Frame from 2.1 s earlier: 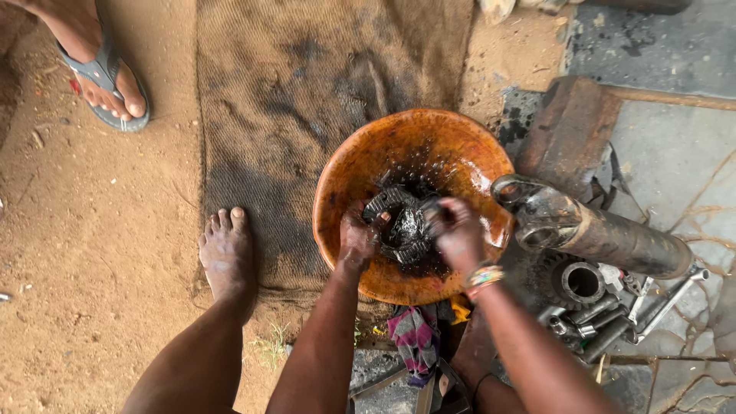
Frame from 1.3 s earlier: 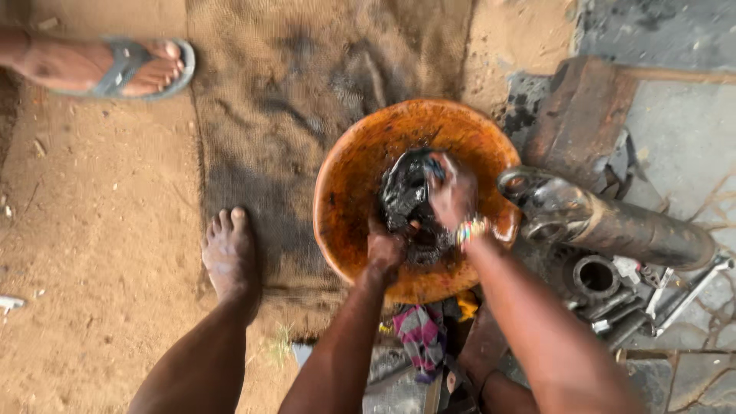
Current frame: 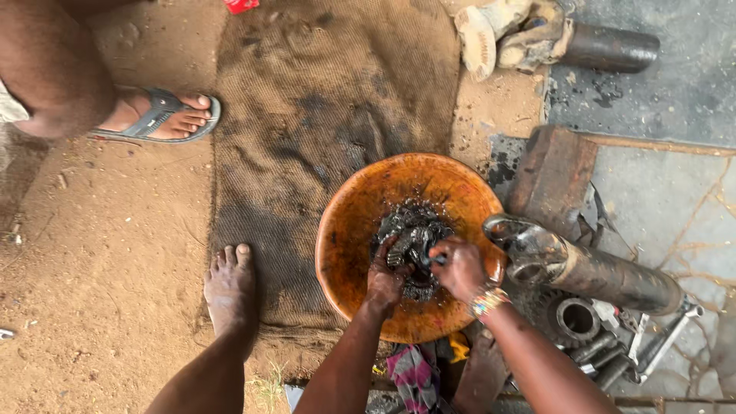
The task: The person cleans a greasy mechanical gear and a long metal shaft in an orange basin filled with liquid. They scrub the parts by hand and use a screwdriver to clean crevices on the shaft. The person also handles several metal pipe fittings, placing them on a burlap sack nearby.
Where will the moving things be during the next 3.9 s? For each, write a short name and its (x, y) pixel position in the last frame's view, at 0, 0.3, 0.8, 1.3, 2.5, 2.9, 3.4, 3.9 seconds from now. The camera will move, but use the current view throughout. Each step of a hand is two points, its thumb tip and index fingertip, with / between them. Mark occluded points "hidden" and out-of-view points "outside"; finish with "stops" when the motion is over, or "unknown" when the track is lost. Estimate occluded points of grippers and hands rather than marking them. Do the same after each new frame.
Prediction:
greasy toothed metal flange yoke: (412, 250) (415, 257) (418, 266) (420, 264) (419, 264) (415, 271) stops
small dark scrubbing rag: (438, 258) (452, 232) (452, 243) (452, 255) (475, 258) (428, 220) (432, 226) hidden
right hand: (443, 241)/(440, 239) (450, 235)/(451, 224) (455, 239)/(450, 224) (445, 256)/(450, 246) (470, 262)/(471, 262) (439, 225)/(444, 219) (468, 267)/(430, 226) (441, 269)/(440, 243)

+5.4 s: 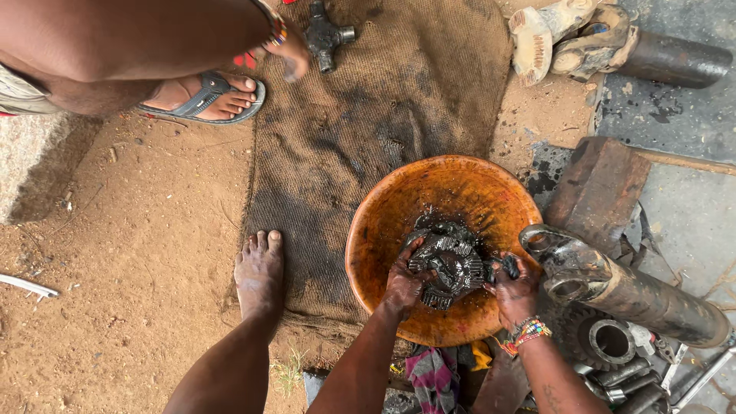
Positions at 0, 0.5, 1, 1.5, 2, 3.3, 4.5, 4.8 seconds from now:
small dark scrubbing rag: (505, 267) (496, 268) (486, 281) hidden hidden hidden hidden hidden
left hand: (435, 274)/(425, 241) (437, 276)/(426, 243) (434, 274)/(423, 242) (436, 275)/(424, 241) (422, 261)/(419, 241) (436, 276)/(423, 241) stops
right hand: (495, 265)/(500, 256) (488, 271)/(486, 263) (481, 286)/(489, 268) (473, 289)/(474, 274) (471, 292)/(473, 273) (471, 280)/(474, 271) stops

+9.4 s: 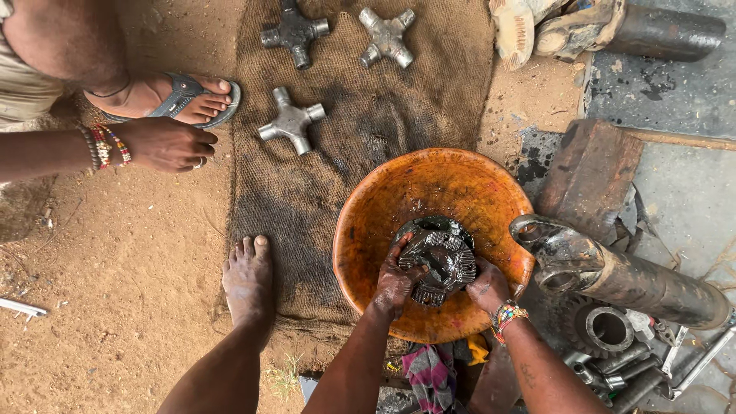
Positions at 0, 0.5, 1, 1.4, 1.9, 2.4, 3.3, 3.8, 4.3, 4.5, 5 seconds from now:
greasy toothed metal flange yoke: (437, 265) (436, 266) (437, 266) (437, 265) (439, 265) (437, 264) (434, 268) (428, 275) (413, 278) (424, 278) (416, 271)
left hand: (428, 268)/(414, 234) (428, 268)/(412, 234) (428, 270)/(414, 234) (428, 267)/(413, 235) (422, 270)/(416, 234) (427, 270)/(413, 234) (423, 264)/(403, 243) (414, 256)/(397, 253) (394, 258)/(385, 243) (418, 248)/(403, 241) (415, 192)/(366, 148)
right hand: (462, 270)/(466, 263) (461, 271)/(464, 263) (461, 270)/(464, 265) (460, 270)/(465, 267) (470, 282)/(471, 273) (462, 273)/(463, 263) (466, 262)/(463, 257) (459, 271)/(459, 261) (449, 259)/(451, 248) (461, 246)/(466, 230) (467, 256)/(455, 228)

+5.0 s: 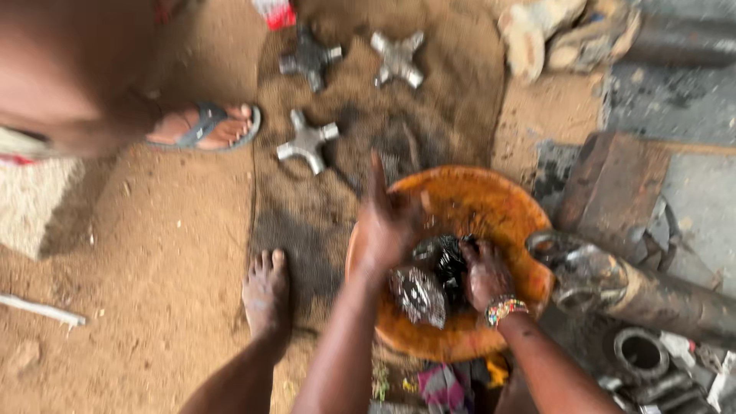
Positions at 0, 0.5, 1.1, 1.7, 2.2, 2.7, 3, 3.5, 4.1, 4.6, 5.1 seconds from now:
greasy toothed metal flange yoke: (419, 292) (419, 292) (419, 292) (419, 292) (419, 292) (419, 292) (419, 292) (419, 292) (419, 292) (440, 282) (429, 281)
small dark scrubbing rag: (465, 248) (468, 245) (463, 252) (466, 261) (469, 271) (467, 277) (466, 277) (469, 280) (471, 264) (483, 274) (487, 277)
left hand: (418, 209)/(370, 166) (441, 251)/(425, 228) (343, 77)/(346, 80) (314, 52)/(320, 60) (308, 51)/(313, 60) (305, 53)/(313, 59) (301, 50)/(311, 59) (274, 54)/(306, 56) (406, 168)/(414, 156) (464, 305)/(412, 252) (424, 306)/(411, 289)
right hand: (477, 272)/(465, 244) (470, 260)/(478, 227) (470, 279)/(472, 236) (461, 276)/(467, 252) (463, 282)/(467, 261) (461, 287)/(466, 265) (462, 289)/(466, 266) (463, 289)/(466, 270) (473, 285)/(471, 255) (486, 277)/(482, 259) (496, 283)/(488, 261)

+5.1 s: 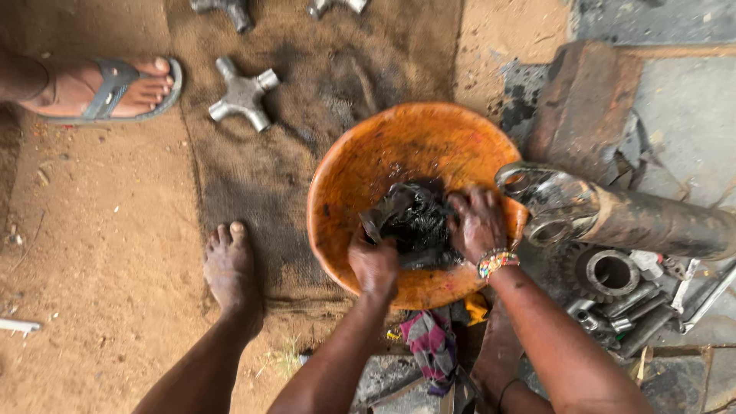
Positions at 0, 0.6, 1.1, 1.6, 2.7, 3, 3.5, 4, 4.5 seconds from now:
greasy toothed metal flange yoke: (391, 224) (402, 234) (410, 228) (408, 220) (405, 215) (410, 214) (407, 228) (401, 221) (401, 235)
small dark scrubbing rag: (453, 212) (452, 214) (417, 190) (421, 184) (418, 184) (420, 194) (407, 209) (401, 236) (424, 228)
left hand: (391, 250)/(377, 234) (382, 230)/(379, 209) (410, 230)/(407, 210) (414, 231)/(387, 192) (423, 237)/(389, 197) (418, 241)/(402, 198) (415, 238)/(390, 199) (377, 205)/(379, 207) (375, 204)/(371, 209)
right hand: (462, 217)/(453, 194) (441, 215)/(440, 204) (414, 193)/(419, 184) (417, 186)/(418, 175) (432, 192)/(426, 189) (426, 202)/(430, 192) (413, 232)/(410, 221) (400, 241)/(397, 229) (419, 232)/(419, 221)

